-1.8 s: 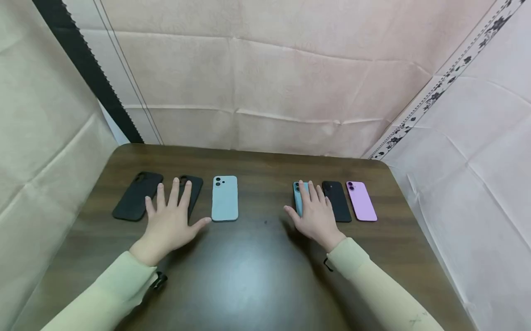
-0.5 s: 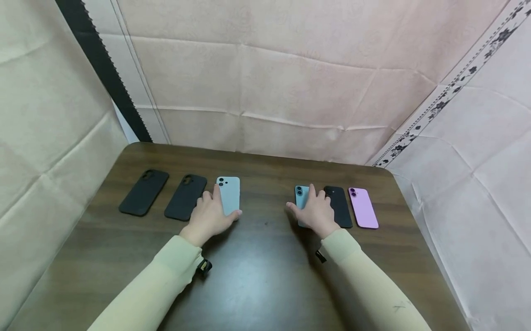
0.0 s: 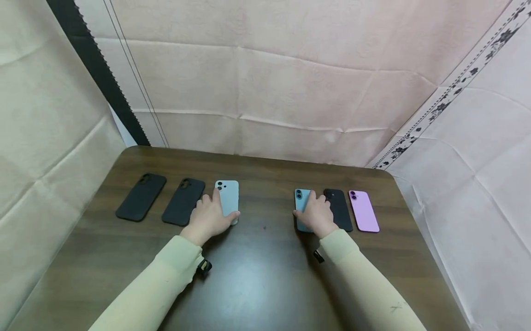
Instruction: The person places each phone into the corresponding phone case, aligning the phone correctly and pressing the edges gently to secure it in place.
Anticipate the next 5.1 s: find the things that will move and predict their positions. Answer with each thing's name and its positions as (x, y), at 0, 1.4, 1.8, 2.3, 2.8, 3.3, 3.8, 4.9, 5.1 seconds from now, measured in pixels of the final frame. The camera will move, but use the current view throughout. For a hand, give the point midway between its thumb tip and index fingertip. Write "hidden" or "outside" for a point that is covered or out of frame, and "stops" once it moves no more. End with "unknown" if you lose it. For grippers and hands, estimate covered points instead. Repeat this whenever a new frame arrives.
light blue phone case: (227, 201) (228, 202) (229, 202) (229, 201) (228, 204) (228, 204) (224, 209) (237, 199) (238, 199)
teal phone: (304, 210) (303, 208) (303, 209) (303, 209) (304, 211) (300, 212) (292, 212) (281, 206) (279, 205)
right hand: (302, 201) (301, 203) (300, 206) (301, 205) (307, 203) (305, 206) (297, 206) (286, 201) (284, 199)

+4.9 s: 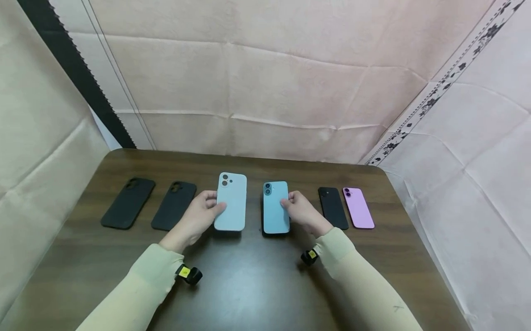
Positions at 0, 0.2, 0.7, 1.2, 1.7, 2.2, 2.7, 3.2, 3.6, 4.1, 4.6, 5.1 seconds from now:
light blue phone case: (231, 201) (233, 201) (235, 203) (239, 204) (237, 203) (241, 203) (245, 204) (247, 205) (248, 206) stops
teal phone: (276, 207) (274, 206) (267, 204) (264, 205) (259, 203) (259, 204) (261, 205) hidden hidden hidden hidden hidden
left hand: (222, 199) (223, 199) (225, 201) (230, 201) (228, 202) (232, 202) (237, 204) (239, 204) (239, 205) (238, 208) stops
right hand: (282, 201) (280, 199) (274, 197) (272, 197) (266, 196) (261, 197) (259, 198) (255, 199) (256, 200) (257, 201) (257, 198) (260, 196)

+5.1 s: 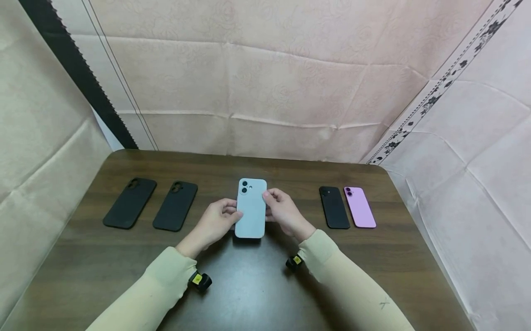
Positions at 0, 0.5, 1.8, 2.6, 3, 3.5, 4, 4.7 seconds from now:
light blue phone case: (251, 208) (251, 208) (250, 211) (248, 219) (247, 220) (250, 216) (248, 213) (244, 205)
left hand: (240, 209) (240, 209) (239, 211) (235, 197) (235, 199) (239, 203) (238, 203) (232, 195)
right hand: (261, 195) (261, 196) (261, 192) (256, 199) (255, 201) (259, 197) (258, 194) (252, 211)

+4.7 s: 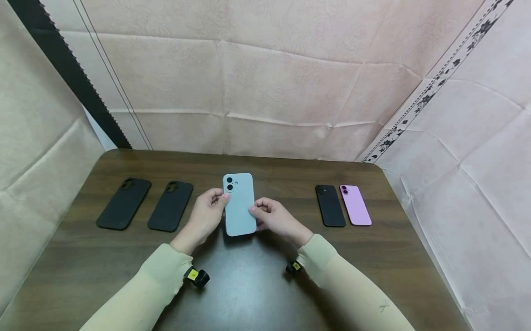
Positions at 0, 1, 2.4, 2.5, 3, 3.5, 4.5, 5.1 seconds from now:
light blue phone case: (240, 204) (247, 194) (250, 188) (250, 188) (247, 189) (243, 192) (239, 188) (239, 188)
left hand: (228, 195) (235, 204) (237, 207) (237, 207) (235, 206) (232, 202) (227, 197) (227, 198)
right hand: (248, 210) (254, 202) (256, 196) (256, 196) (255, 197) (250, 200) (244, 210) (245, 209)

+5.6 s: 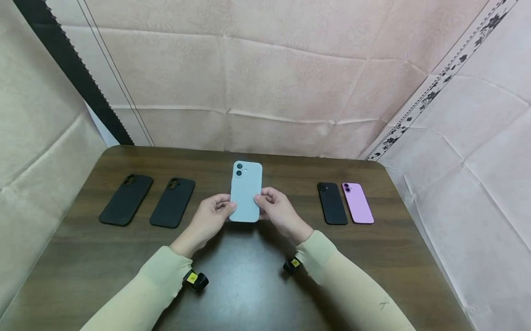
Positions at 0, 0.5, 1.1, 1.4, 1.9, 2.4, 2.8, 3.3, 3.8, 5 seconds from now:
light blue phone case: (246, 191) (248, 191) (248, 194) (246, 201) (246, 204) (245, 207) (243, 206) (242, 213) (243, 219) (242, 214)
left hand: (234, 203) (237, 210) (237, 217) (236, 220) (231, 206) (230, 206) (229, 203) (230, 212) (232, 218) (234, 215)
right hand: (252, 197) (255, 197) (257, 193) (257, 198) (256, 201) (254, 204) (253, 204) (252, 207) (253, 215) (249, 213)

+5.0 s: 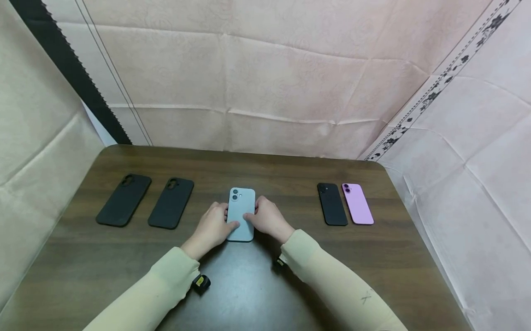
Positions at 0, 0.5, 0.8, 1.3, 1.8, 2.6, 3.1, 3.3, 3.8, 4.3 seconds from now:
left hand: (233, 216) (232, 216) (232, 216) (233, 218) (222, 210) (180, 200) (174, 201) stops
right hand: (248, 214) (247, 213) (247, 214) (246, 216) (260, 206) (322, 196) (326, 199) stops

